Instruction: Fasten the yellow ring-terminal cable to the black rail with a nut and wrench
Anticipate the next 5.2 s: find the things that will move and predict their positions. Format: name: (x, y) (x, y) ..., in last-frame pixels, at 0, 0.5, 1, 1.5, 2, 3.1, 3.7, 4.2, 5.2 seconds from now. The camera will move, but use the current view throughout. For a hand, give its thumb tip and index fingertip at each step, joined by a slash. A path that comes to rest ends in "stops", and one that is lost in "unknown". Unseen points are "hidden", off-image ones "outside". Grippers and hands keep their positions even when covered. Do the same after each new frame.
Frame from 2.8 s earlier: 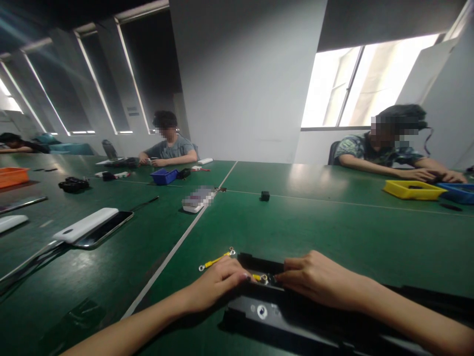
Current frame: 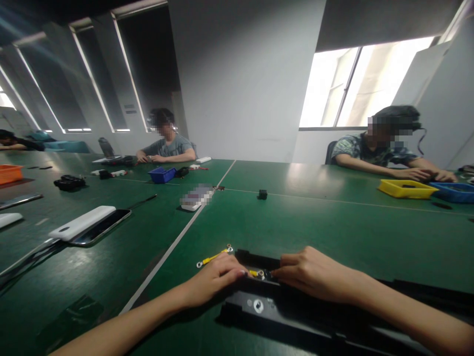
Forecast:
right hand: (280, 280)/(276, 284) (280, 280)/(276, 283) (280, 280)/(272, 281) (281, 277)/(269, 275) stops

